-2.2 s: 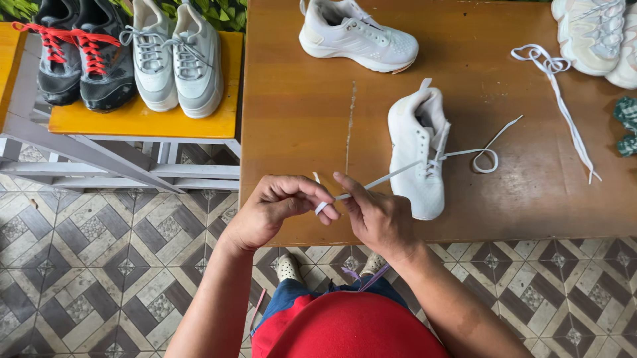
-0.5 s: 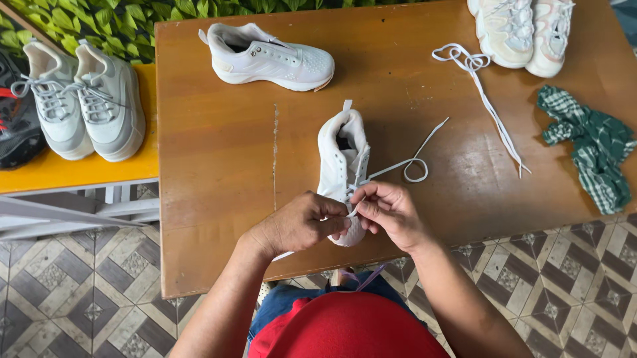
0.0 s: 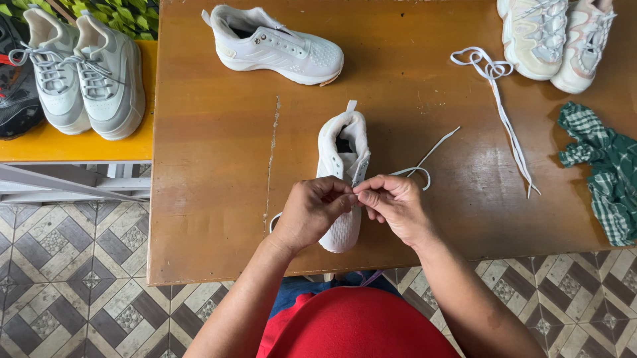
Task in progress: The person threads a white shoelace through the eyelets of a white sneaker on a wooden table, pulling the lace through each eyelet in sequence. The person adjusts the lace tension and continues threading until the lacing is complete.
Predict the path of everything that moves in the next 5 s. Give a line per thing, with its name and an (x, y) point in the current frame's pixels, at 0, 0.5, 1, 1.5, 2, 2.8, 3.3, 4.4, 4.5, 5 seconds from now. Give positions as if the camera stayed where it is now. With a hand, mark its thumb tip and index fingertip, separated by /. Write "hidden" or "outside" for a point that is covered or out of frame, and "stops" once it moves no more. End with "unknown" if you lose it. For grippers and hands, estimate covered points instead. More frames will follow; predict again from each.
white shoelace: (356, 193) (356, 185) (363, 180) (362, 186) (373, 179) (376, 180) (360, 189) (387, 176) (387, 176) (374, 179)
left hand: (354, 199)/(354, 196) (350, 189)/(350, 185) (355, 183)/(350, 185) (354, 182)/(357, 175) (359, 185)/(358, 180) (348, 190)/(348, 190) (349, 190)/(349, 189) (348, 190)/(349, 191) (350, 189)/(349, 190) (351, 183)/(353, 183)
right hand: (363, 195)/(358, 193) (372, 177)/(360, 164) (372, 175)/(371, 171) (370, 182)/(373, 167) (390, 175)/(392, 175) (398, 169)/(406, 169) (367, 184)/(373, 180) (419, 160)/(429, 160) (409, 162)/(419, 159) (389, 174)/(398, 172)

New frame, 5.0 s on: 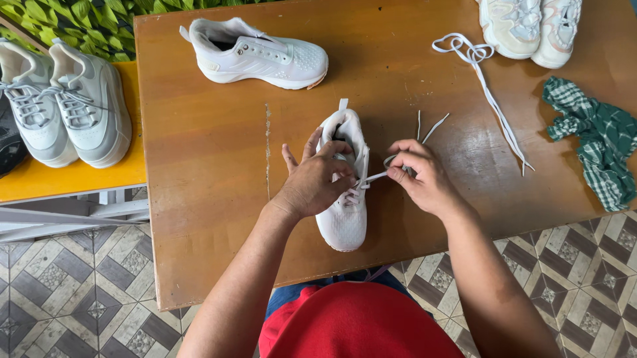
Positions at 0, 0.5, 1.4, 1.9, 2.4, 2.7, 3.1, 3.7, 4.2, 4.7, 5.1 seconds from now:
white shoelace: (372, 179) (375, 178) (392, 167) (393, 177) (377, 184) (375, 185) (387, 160) (363, 194) (355, 194) stops
left hand: (349, 186)/(351, 185) (348, 174)/(352, 153) (370, 178)/(355, 171) (378, 198)/(381, 187) (363, 202)/(363, 197) (347, 206)/(346, 199) (376, 187)/(376, 178) (347, 225)/(349, 222) (351, 199)/(350, 205) (354, 208)/(350, 210) (349, 196)/(342, 199)
right hand: (386, 172)/(395, 169) (380, 171)/(394, 158) (382, 191)/(373, 184) (387, 187)/(375, 167) (454, 140)/(433, 133) (518, 109)/(489, 98) (384, 170)/(360, 156) (403, 160)/(384, 156) (363, 197)/(349, 181) (359, 205)/(357, 199) (360, 194)/(360, 193)

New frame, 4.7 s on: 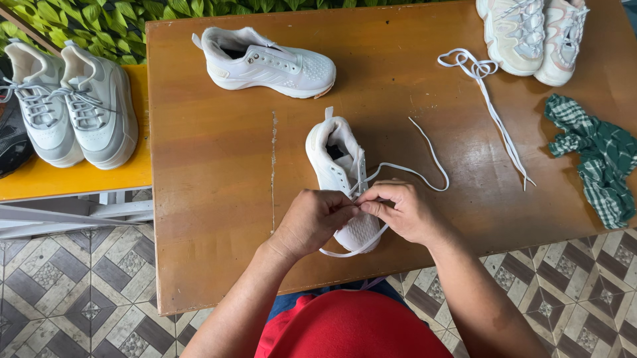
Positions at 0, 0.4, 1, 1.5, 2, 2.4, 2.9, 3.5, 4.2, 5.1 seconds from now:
white sneaker: (342, 182) (342, 182) (342, 180) (340, 179) (339, 180) (341, 181) (342, 180) (336, 186) (336, 186) (335, 193)
white shoelace: (356, 201) (354, 203) (348, 200) (347, 201) (346, 202) (347, 198) (351, 195) (356, 182) (357, 188) (346, 196)
left hand: (355, 213)/(352, 215) (351, 200)/(344, 203) (336, 182)/(328, 176) (333, 181)/(322, 179) (331, 180)/(320, 178) (330, 187)/(330, 180) (318, 189)/(317, 189) (306, 192)/(303, 193) (308, 184)/(308, 174) (284, 185)/(285, 189)
right hand: (361, 209)/(359, 204) (362, 199)/(362, 198) (349, 181)/(352, 178) (348, 180)/(353, 177) (351, 184)/(354, 181) (346, 185)/(348, 181) (354, 179)/(351, 178) (439, 149)/(434, 122) (393, 176)/(373, 155) (377, 187)/(359, 185)

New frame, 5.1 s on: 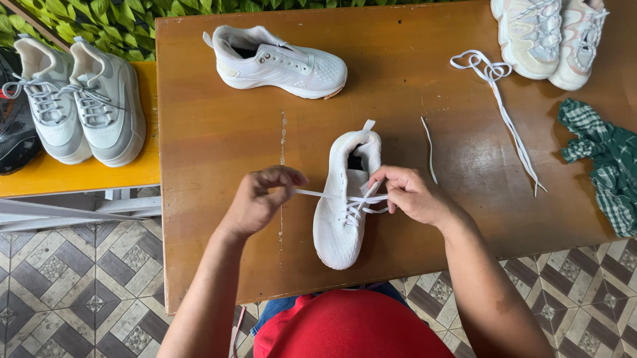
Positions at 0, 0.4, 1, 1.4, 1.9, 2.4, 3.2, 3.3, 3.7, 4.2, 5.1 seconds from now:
left hand: (294, 189)/(295, 193) (331, 197)/(331, 193) (293, 191)/(295, 190) (324, 190)/(323, 180) (317, 199)/(321, 198) (302, 189)/(300, 186) (340, 202)/(335, 199) (338, 201)/(334, 198) (334, 200)/(330, 195) (321, 192)/(323, 193) (283, 175)/(284, 178)
right hand: (387, 192)/(370, 190) (375, 205)/(354, 180) (367, 210)/(352, 189) (373, 198)/(362, 190) (368, 205)/(356, 188) (367, 206)/(356, 189) (371, 208)/(369, 208) (384, 217)/(375, 216) (385, 210)/(386, 208) (372, 207)/(366, 191) (374, 195)/(372, 190)

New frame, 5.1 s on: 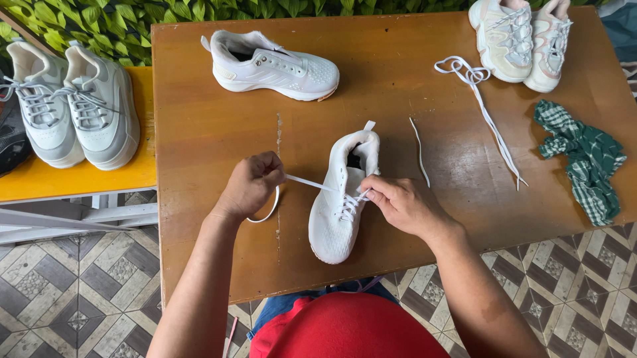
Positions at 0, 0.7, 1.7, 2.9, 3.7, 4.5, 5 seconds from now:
white sneaker: (342, 196) (343, 196) (351, 194) stops
white shoelace: (347, 199) (346, 200) (374, 201) (359, 201) (370, 198) stops
left hand: (280, 173)/(280, 177) (305, 198)/(297, 202) (335, 211)/(336, 211) (348, 210)/(348, 190) (370, 200)/(368, 195) (364, 191)/(359, 189) (365, 189)/(363, 184)
right hand: (368, 190)/(366, 186) (342, 208)/(342, 182) (445, 194)/(418, 184) (378, 201)/(358, 192) (377, 195)/(375, 197) (378, 189)/(378, 183) (377, 190)/(378, 176)

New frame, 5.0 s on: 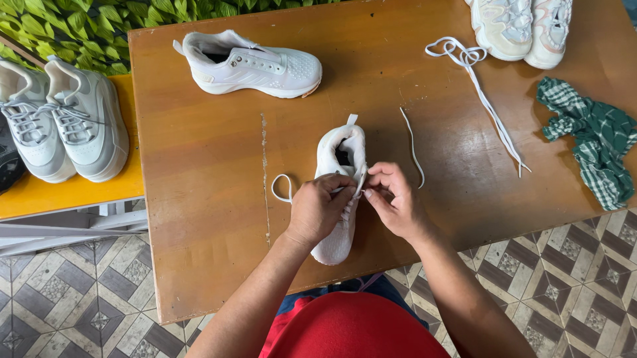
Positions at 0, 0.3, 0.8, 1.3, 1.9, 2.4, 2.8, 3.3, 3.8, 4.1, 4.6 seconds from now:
white shoelace: (356, 194) (359, 192) (365, 187) (362, 188) (374, 185) (375, 183) (366, 188) (378, 181) (364, 187) (364, 187) (362, 180)
left hand: (352, 190)/(351, 184) (350, 193)/(351, 186) (346, 196)/(346, 193) (349, 196)/(349, 193) (348, 198)/(348, 196) (347, 197)/(347, 197) (349, 197)/(348, 197) (343, 191)/(348, 192) (345, 178)/(355, 153) (340, 178)/(349, 147) (339, 181)/(345, 161)
right hand: (366, 190)/(367, 175) (365, 188)/(369, 186) (401, 170)/(401, 173) (371, 187)/(372, 185) (408, 165)/(412, 157) (408, 160)/(417, 161) (372, 184)/(375, 182) (408, 169)/(414, 167) (346, 214)/(362, 159) (350, 213)/(364, 158) (368, 186)/(368, 174)

